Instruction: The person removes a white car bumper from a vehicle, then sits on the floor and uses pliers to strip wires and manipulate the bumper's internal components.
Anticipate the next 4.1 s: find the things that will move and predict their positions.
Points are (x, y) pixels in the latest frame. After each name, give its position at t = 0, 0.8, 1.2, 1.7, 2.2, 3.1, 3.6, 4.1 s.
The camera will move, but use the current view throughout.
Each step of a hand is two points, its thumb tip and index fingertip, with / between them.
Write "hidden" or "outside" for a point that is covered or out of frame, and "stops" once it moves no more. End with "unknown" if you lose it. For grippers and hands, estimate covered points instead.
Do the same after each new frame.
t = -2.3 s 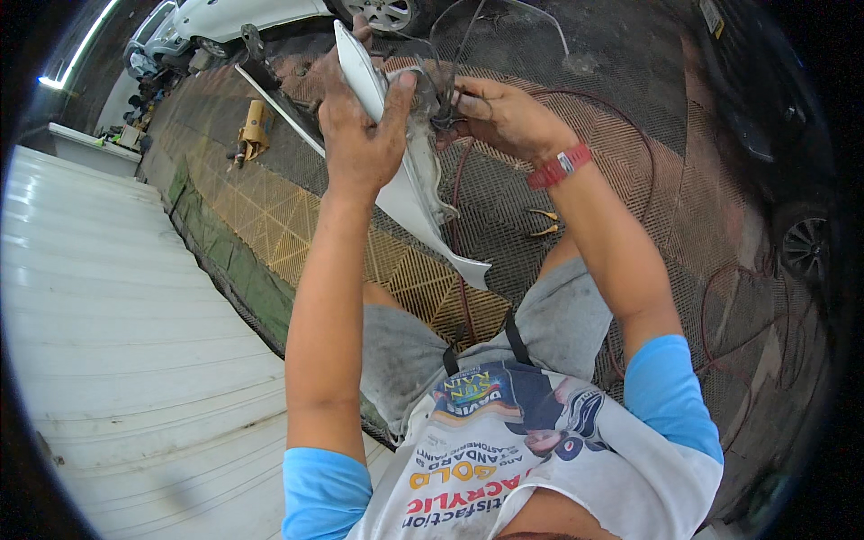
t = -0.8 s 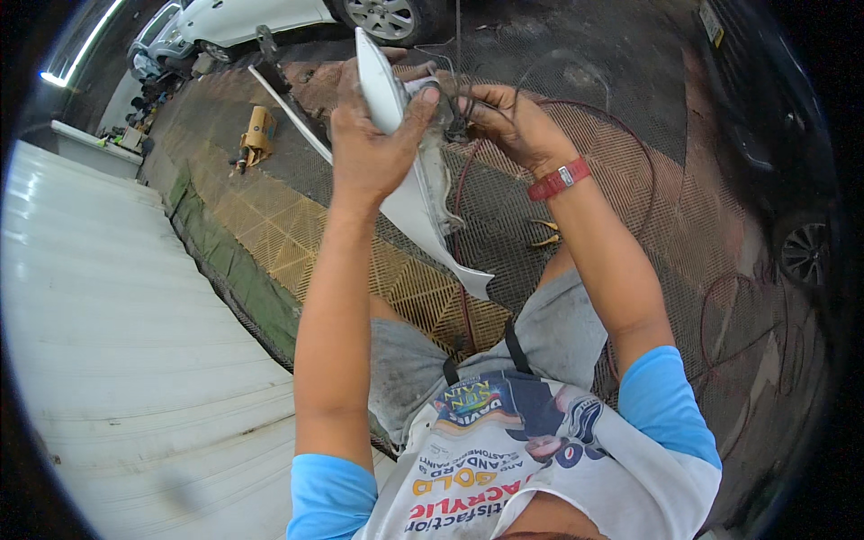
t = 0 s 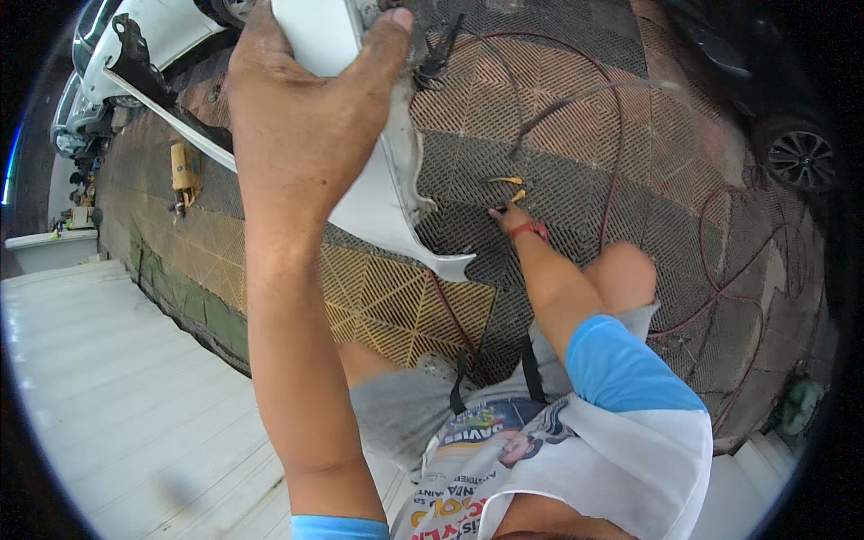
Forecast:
white car fender panel: (375, 202) (388, 172) (400, 191) (385, 214) (383, 217) (364, 236) (340, 250) (301, 246)
yellow-handled pliers: (510, 189) (538, 230) (546, 198) (454, 222) (419, 265) (327, 330) (313, 374) (310, 343)
left hand: (419, 14)/outside (468, 58)/(428, 22) (505, 43)/(439, 40) (458, 35)/(415, 39) (422, 42)/(388, 39) (371, 79)/(353, 70) (327, 81)/(288, 45) (434, 280)/(425, 196)
right hand: (490, 208)/(509, 199) (528, 240)/(542, 224) (521, 189)/(529, 185) (456, 183)/(471, 167) (473, 177)/(466, 178) (443, 180)/(396, 205) (415, 212)/(411, 237) (412, 204)/(423, 210)

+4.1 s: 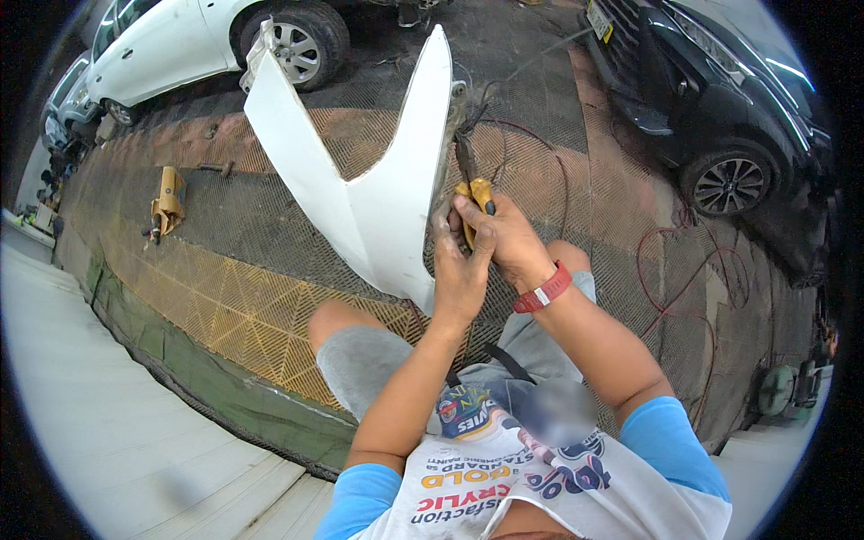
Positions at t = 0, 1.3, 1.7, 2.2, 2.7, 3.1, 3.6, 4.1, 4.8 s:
white car fender panel: (378, 216) (378, 216) (410, 222) (396, 214) (406, 221) (403, 226) (358, 220) stops
yellow-handled pliers: (474, 192) (482, 189) (480, 182) (471, 176) (479, 185) (489, 180) (491, 184) (487, 191) (477, 182)
twisted dark wire bundle: (473, 119) (473, 119) (473, 119) (445, 122) (466, 120) stops
left hand: (487, 223)/(462, 194) (471, 182)/(490, 191) (473, 107)/(430, 81) (454, 118)/(440, 122) (461, 119)/(449, 124) (460, 120)/(446, 125) (460, 120)/(395, 96) (446, 197)/(494, 197) (461, 180)/(480, 185)
right hand: (458, 194)/(455, 208) (468, 195)/(464, 207) (465, 192)/(477, 200) (456, 187)/(463, 184) (466, 185)/(464, 210) (476, 180)/(471, 200) (473, 178)/(478, 208) (455, 205)/(467, 213) (454, 196)/(454, 203)

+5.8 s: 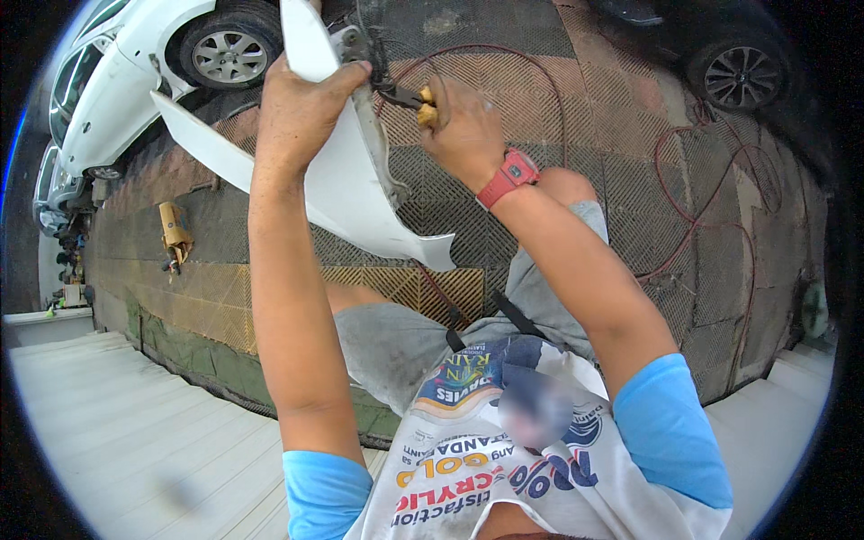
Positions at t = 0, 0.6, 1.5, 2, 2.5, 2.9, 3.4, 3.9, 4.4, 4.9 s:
white car fender panel: (344, 182) (340, 190) (349, 191) (349, 191) (352, 189) (350, 188) (340, 189) (326, 189) (324, 196) (299, 213)
yellow-handled pliers: (424, 105) (424, 119) (430, 59) (429, 79) (448, 110) (426, 56) (419, 109) (432, 92) (434, 142) (483, 206)
twisted dark wire bundle: (379, 70) (374, 70) (375, 62) (386, 78) (380, 61) (388, 62) (371, 85) (364, 94) stops
left hand: (363, 67)/(337, 32) (344, 79)/(312, 30) (360, 58)/(342, 20) (358, 62)/(341, 42) (358, 59)/(343, 49) (354, 64)/(338, 43) (346, 68)/(332, 31) (331, 87)/(319, 82) (333, 88)/(319, 54) (297, 146)/(276, 85)
right hand: (420, 115)/(430, 100) (409, 134)/(426, 135) (379, 64)/(408, 56) (404, 61)/(409, 59) (415, 105)/(419, 120) (422, 58)/(410, 23) (395, 106)/(404, 92) (393, 109)/(398, 91) (396, 143)/(392, 117) (469, 203)/(491, 194)

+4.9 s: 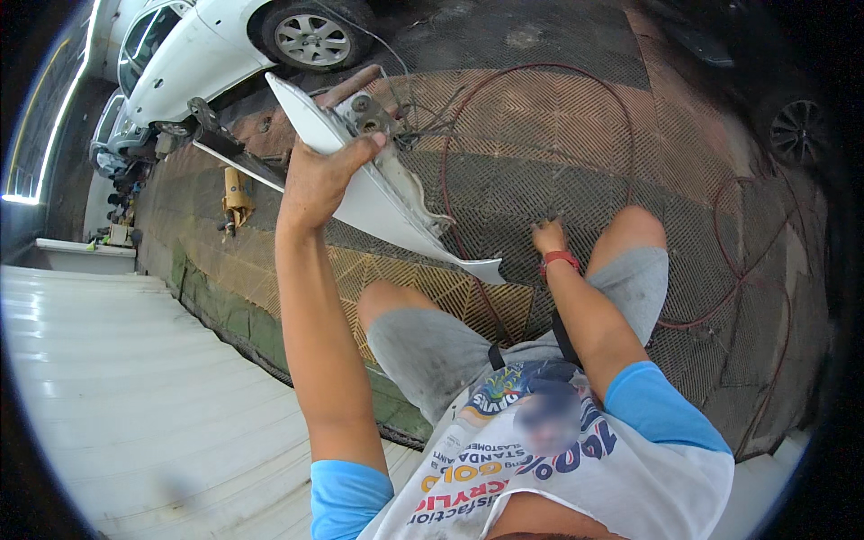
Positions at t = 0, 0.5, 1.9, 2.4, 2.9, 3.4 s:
white car fender panel: (373, 202) (358, 229) (279, 266) (276, 268) (273, 267) (271, 275)
yellow-handled pliers: (544, 227) (508, 232) stops
twisted dark wire bundle: (412, 135) (390, 154) (315, 221) (303, 236) (289, 229) (299, 247)
left hand: (384, 141)/(369, 80) (355, 160)/(313, 115) (311, 250)/(224, 213) (308, 254)/(234, 222) (296, 251)/(224, 219) (301, 266)/(229, 222)
right hand: (531, 221)/(553, 216) (416, 124)/(400, 122) (306, 206)/(306, 207) (298, 226)/(297, 232) (295, 215)/(280, 221) (320, 219)/(302, 241)

